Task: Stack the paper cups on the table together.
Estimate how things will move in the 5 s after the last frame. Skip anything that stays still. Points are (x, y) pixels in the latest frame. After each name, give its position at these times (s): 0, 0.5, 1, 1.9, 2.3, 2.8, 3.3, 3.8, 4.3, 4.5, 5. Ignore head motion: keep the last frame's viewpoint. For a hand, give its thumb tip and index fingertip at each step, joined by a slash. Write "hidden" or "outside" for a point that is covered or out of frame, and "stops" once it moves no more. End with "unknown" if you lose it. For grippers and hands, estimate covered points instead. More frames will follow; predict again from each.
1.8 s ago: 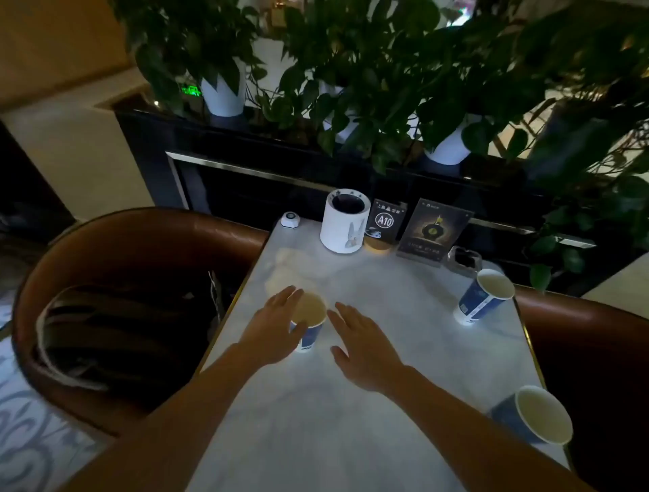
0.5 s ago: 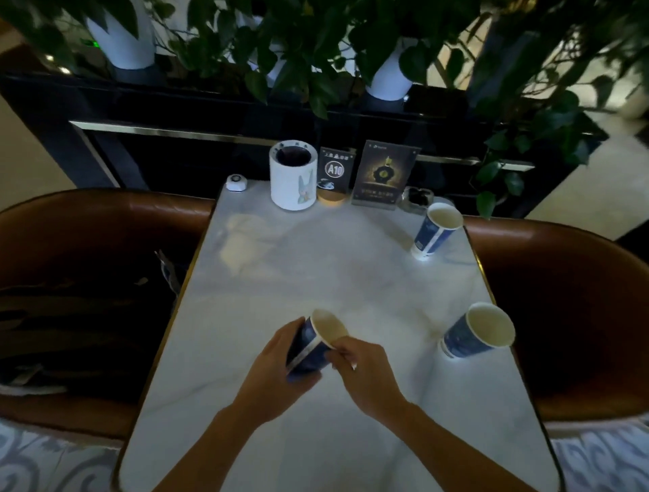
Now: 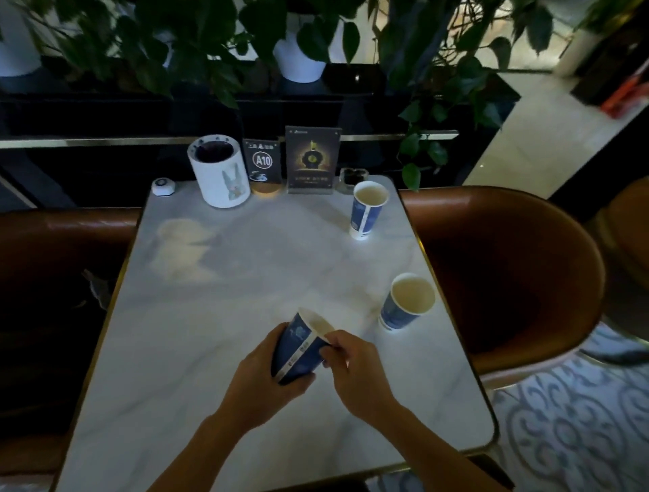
blue paper cup: (301, 348) (306, 346) (296, 351) (309, 376) (313, 380) (313, 364) (312, 356) (309, 322) (307, 296) (305, 293) (301, 296)
blue paper cup: (407, 302) (407, 302) (391, 310) (369, 329) (351, 334) (329, 341) (327, 334) (322, 301) (320, 280) (317, 278) (314, 279)
blue paper cup: (367, 209) (367, 209) (367, 209) (367, 209) (367, 209) (367, 209) (367, 209) (367, 209) (367, 209) (365, 207) (361, 228)
left hand: (316, 378)/(296, 329) (312, 372)/(304, 335) (308, 381)/(289, 339) (321, 407)/(302, 363) (327, 412)/(309, 360) (327, 394)/(309, 352) (328, 384)/(309, 347) (323, 346)/(307, 316) (317, 319)/(304, 292) stops
right hand: (326, 345)/(320, 350) (394, 296)/(406, 272) (385, 298)/(395, 271) (393, 295)/(391, 289) unknown

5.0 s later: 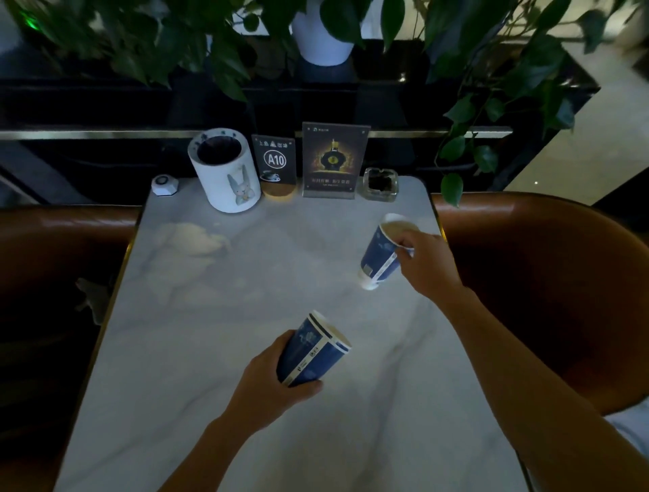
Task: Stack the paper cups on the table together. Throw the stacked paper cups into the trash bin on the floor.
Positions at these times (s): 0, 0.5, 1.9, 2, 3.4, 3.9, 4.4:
blue paper cup: (311, 352) (313, 416) outside outside outside outside outside
blue paper cup: (329, 332) (337, 387) (328, 484) (337, 486) outside outside outside
blue paper cup: (386, 252) (379, 348) (339, 470) (346, 473) outside outside outside
left hand: (325, 385)/(310, 342) (329, 473)/(310, 408) outside outside outside outside outside
right hand: (397, 243)/(399, 239) (419, 353)/(418, 342) outside outside outside outside outside

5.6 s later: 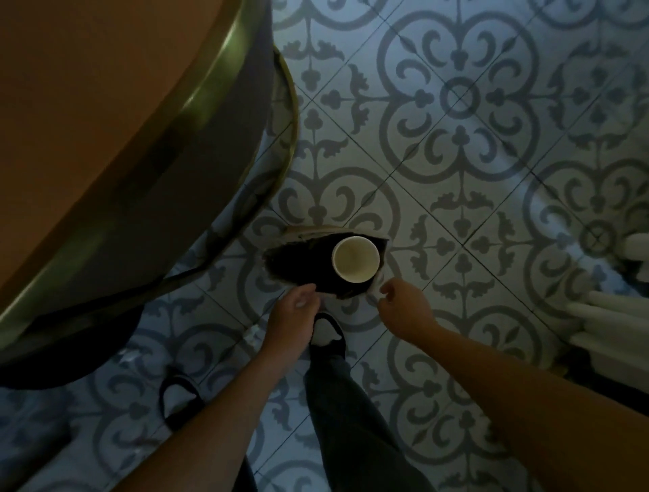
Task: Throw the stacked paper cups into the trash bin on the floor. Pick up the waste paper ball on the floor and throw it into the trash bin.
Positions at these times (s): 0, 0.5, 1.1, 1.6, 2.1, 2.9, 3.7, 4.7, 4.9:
crumpled white paper ball: hidden (142, 454) (142, 454) (142, 454) (142, 454) (147, 448) (135, 435) (167, 434) (169, 428)
crumpled white paper ball: (253, 334) (253, 334) (253, 334) (253, 334) (253, 334) (251, 333) (132, 376) (154, 438) (163, 427)
left hand: (318, 294)/(320, 283) (200, 427)/(205, 422) outside outside (151, 455)/(150, 452) (156, 440)/(143, 441) (119, 429)/(124, 422) (141, 422)/(159, 412) (142, 420)/(161, 397)
right hand: (384, 299)/(384, 293) (304, 374)/(302, 385) (219, 485)/(218, 491) (215, 408)/(220, 410) (236, 359)/(235, 362) (251, 342)/(243, 335) (135, 383)/(129, 385) (155, 442)/(141, 441) (163, 439)/(153, 433)

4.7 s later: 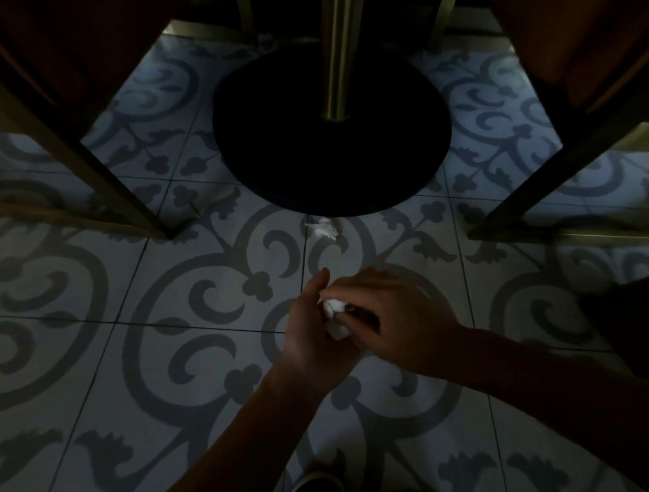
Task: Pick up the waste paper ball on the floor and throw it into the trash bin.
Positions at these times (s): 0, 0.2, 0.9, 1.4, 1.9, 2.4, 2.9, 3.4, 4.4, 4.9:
crumpled white paper ball: (337, 329) (331, 326) (307, 299) (246, 278) (227, 272) (229, 277) (285, 294) (289, 290) hidden hidden
crumpled white paper ball: (334, 308) (334, 316) (299, 323) (275, 328) (263, 328) (263, 328) (294, 332) (302, 323) hidden hidden
crumpled white paper ball: (323, 229) (323, 229) (323, 229) (323, 229) (319, 231) (333, 243) (381, 280) (398, 283) hidden hidden
left hand: (329, 275)/(376, 284) (330, 275)/(371, 279) (306, 274)/(340, 279) (266, 284)/(281, 278) (245, 279)/(264, 271) (250, 281)/(263, 277) (291, 286)/(303, 282) (300, 278)/(308, 278) unknown
right hand: (336, 313)/(318, 290) (341, 325)/(325, 304) (323, 322)/(311, 288) (357, 256)/(331, 244) (322, 241)/(314, 231) (333, 244)/(326, 246) (373, 267)/(359, 266) (386, 262)/(374, 271) unknown

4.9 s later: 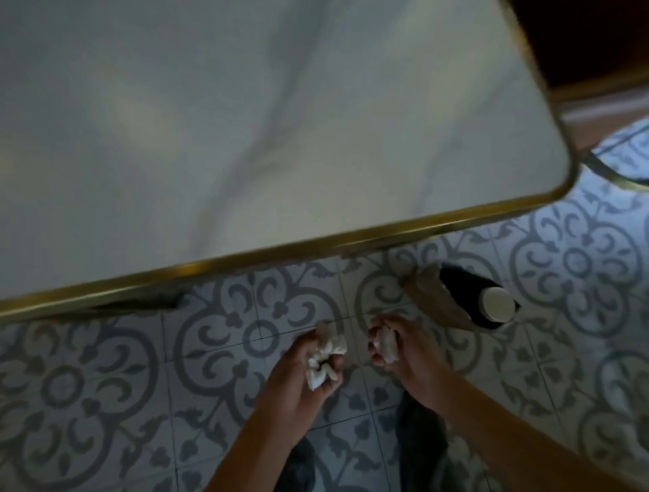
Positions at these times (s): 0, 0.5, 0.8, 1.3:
crumpled white paper ball: (329, 347) (492, 308) (516, 309) (517, 302)
crumpled white paper ball: (319, 373) (490, 317) (513, 317) (519, 310)
crumpled white paper ball: (386, 344) (535, 323) (556, 318) (544, 310)
left hand: (325, 339)/(333, 339) (486, 304)/(497, 300) (515, 316)/(521, 305) (524, 299)/(513, 299)
right hand: (381, 324)/(369, 331) (530, 307)/(517, 307) (557, 303)/(543, 302) (548, 297)/(533, 298)

